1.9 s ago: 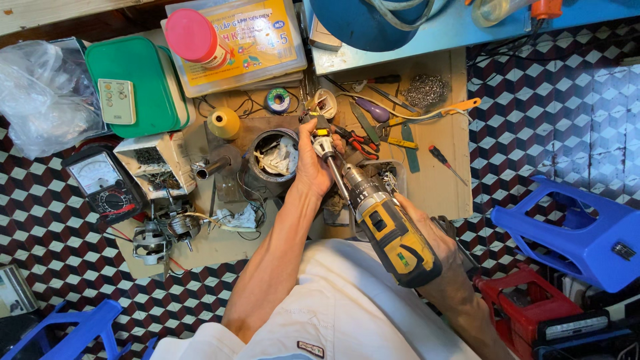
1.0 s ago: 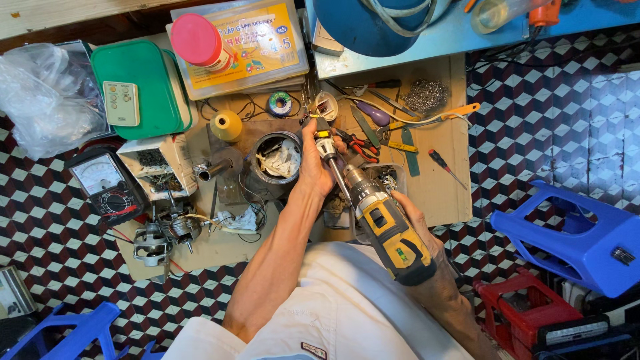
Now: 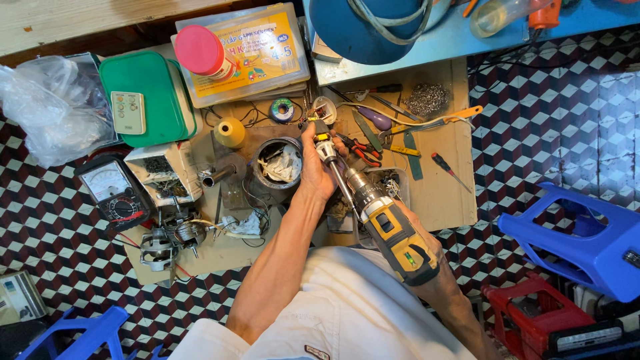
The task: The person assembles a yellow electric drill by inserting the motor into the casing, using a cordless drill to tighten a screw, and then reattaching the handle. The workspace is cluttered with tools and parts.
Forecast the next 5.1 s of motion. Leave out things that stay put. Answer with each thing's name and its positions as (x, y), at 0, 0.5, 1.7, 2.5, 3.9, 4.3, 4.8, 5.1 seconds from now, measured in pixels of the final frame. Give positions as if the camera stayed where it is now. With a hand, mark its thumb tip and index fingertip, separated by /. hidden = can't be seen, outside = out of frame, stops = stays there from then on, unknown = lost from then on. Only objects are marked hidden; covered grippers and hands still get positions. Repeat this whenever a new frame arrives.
yellow and black cordless drill: (395, 233) (397, 232) (441, 251) (409, 237) (388, 239) (387, 241) stops
left hand: (309, 122)/(331, 132) (310, 122)/(332, 132) (306, 126)/(337, 132) (313, 119)/(341, 124) (316, 123)/(338, 129) stops
right hand: (375, 245)/(379, 221) (376, 243)/(382, 215) (409, 264)/(416, 233) (395, 252)/(403, 211) (387, 244)/(390, 212) (387, 242)/(392, 202) stops

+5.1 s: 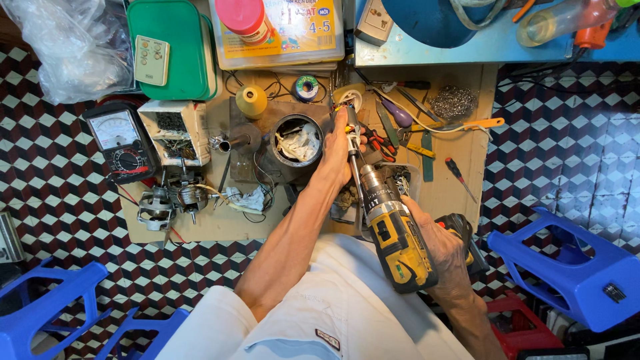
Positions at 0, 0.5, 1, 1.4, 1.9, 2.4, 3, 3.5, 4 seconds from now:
yellow and black cordless drill: (397, 238) (394, 237) (493, 229) (464, 182) (450, 169) stops
yellow drill handle with cord: (348, 99) (347, 97) (350, 99) (354, 101) (362, 103) (362, 108) (365, 100) (354, 98) (354, 92)
left hand: (340, 110)/(356, 123) (344, 109)/(357, 128) (329, 116)/(349, 121) (326, 119)/(350, 121) (329, 124)/(355, 126) (331, 133)/(355, 129) (330, 123)/(354, 123) (334, 123)/(350, 120) (354, 117)/(351, 118)
right hand: (397, 238)/(410, 199) (399, 243)/(405, 193) (464, 236)/(465, 221) (457, 191)/(443, 181) (431, 193)/(446, 189) (361, 148)/(364, 138) (360, 153)/(365, 142) (349, 146)/(359, 124) (363, 139)/(366, 117)

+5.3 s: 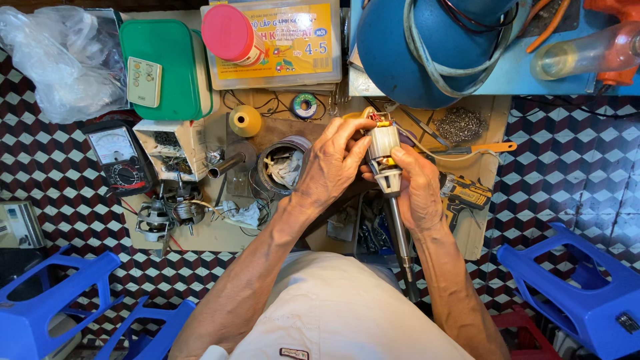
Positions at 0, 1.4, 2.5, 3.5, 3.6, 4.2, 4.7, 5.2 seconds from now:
electric motor with long shaft: (384, 152) (398, 149) (387, 160) (379, 157) (381, 155) (402, 144) stops
yellow drill handle with cord: (364, 119) (357, 129) (366, 123) (393, 128) (399, 129) (435, 125) (435, 126) (434, 130)
left hand: (367, 141)/(370, 125) (358, 187)/(364, 183) (382, 159)/(369, 149) (393, 171)/(373, 140) (396, 169)/(377, 135) (407, 165)/(407, 128) stops
right hand: (399, 149)/(378, 142) (417, 149)/(383, 148) (408, 161)/(390, 153) (368, 177)/(395, 157) (369, 175)/(400, 154) (379, 162)/(418, 145) stops

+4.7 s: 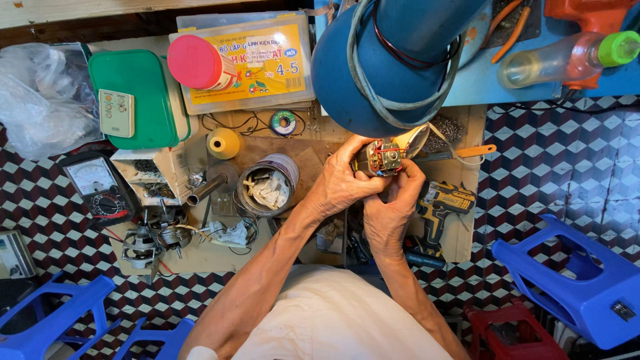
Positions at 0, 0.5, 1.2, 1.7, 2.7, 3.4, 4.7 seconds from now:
electric motor with long shaft: (378, 160) (381, 159) (376, 155) (374, 155) (370, 155) (368, 157) (360, 158)
yellow drill handle with cord: (412, 139) (411, 143) (405, 144) (403, 145) (397, 146) (402, 145) (392, 146)
left hand: (384, 180)/(386, 138) (385, 177)/(383, 140) (388, 173)/(377, 136) (390, 173)/(377, 133) (386, 166)/(369, 133) (381, 168)/(370, 137) (373, 173)/(362, 138)
right hand: (358, 177)/(395, 159) (360, 177)/(396, 156) (358, 175)/(392, 153) (360, 176)/(391, 151) (358, 173)/(385, 151) (352, 173)/(386, 148) (344, 177)/(376, 151)

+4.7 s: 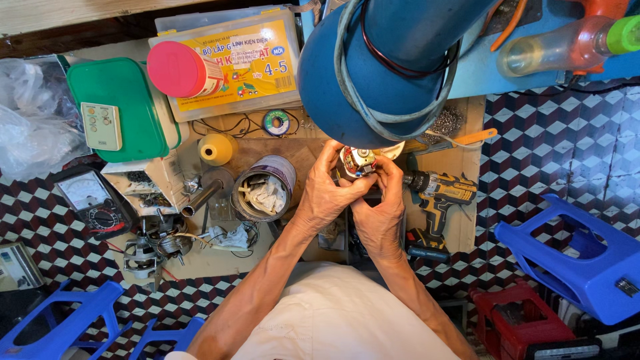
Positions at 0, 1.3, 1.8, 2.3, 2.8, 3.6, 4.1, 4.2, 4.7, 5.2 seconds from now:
electric motor with long shaft: (357, 164) (347, 205) (344, 245) (336, 254) (334, 248) (340, 240) (367, 249) (370, 248) (397, 242) (406, 248)
yellow tapered motor casing: (216, 149) (216, 149) (216, 149) (216, 149) (216, 149) (216, 149) (216, 149) (216, 149) (219, 126) (176, 174)
yellow drill handle with cord: (390, 150) (403, 170) (408, 207) (402, 225) (395, 222) (376, 215) (370, 255) (374, 260) (397, 285) (403, 286)
left hand: (372, 180)/(358, 143) (359, 227)/(348, 187) (352, 256)/(348, 226) (347, 276)/(338, 231) (348, 274)/(334, 224) (331, 254)/(343, 233) (358, 274)/(377, 243) (357, 283)/(388, 255) (244, 137)/(209, 107) (200, 189)/(150, 159)
right hand: (341, 184)/(374, 156) (425, 158)/(404, 148) (435, 198)/(412, 185) (428, 219)/(404, 205) (418, 227)/(401, 207) (383, 209)/(376, 212) (365, 260)/(368, 223) (368, 253)/(372, 222) (411, 272)/(399, 250) (417, 277)/(408, 248)

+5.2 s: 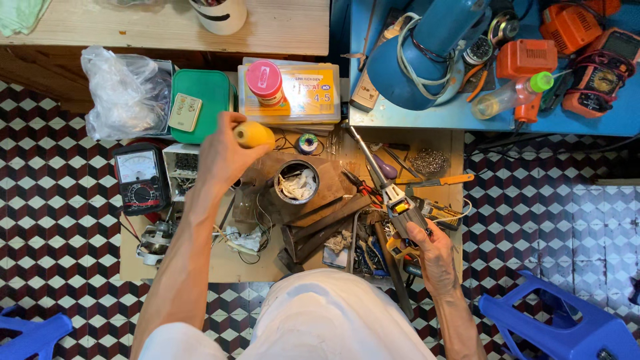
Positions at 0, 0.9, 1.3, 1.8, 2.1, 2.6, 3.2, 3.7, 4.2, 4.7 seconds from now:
electric motor with long shaft: (403, 211) (419, 213) (415, 211) (394, 192) (391, 188) (390, 191) (383, 191) (385, 187) (380, 188) (374, 190)
yellow tapered motor casing: (254, 135) (300, 149) (308, 147) (332, 155) (337, 158) (335, 162) (334, 160) (350, 160) (351, 166) (350, 168)
yellow drill handle with cord: (401, 247) (415, 239) hidden hidden hidden hidden hidden hidden hidden hidden
left hand: (267, 147)/(241, 123) (280, 132)/(298, 133) (285, 127)/(307, 130) (318, 125)/(312, 130) (325, 130)/(310, 134) (308, 139)/(321, 145) (303, 137)/(318, 137) (322, 134)/(333, 138) (325, 140)/(339, 146) (327, 140)/(340, 149)
right hand: (413, 227)/(403, 219) (429, 231)/(426, 222) (420, 232)/(425, 222) (390, 213)/(413, 192) (384, 206)/(407, 186) (382, 210)/(404, 194) (373, 207)/(399, 191) (379, 206)/(403, 188) (370, 205)/(393, 193) (365, 207)/(389, 191)

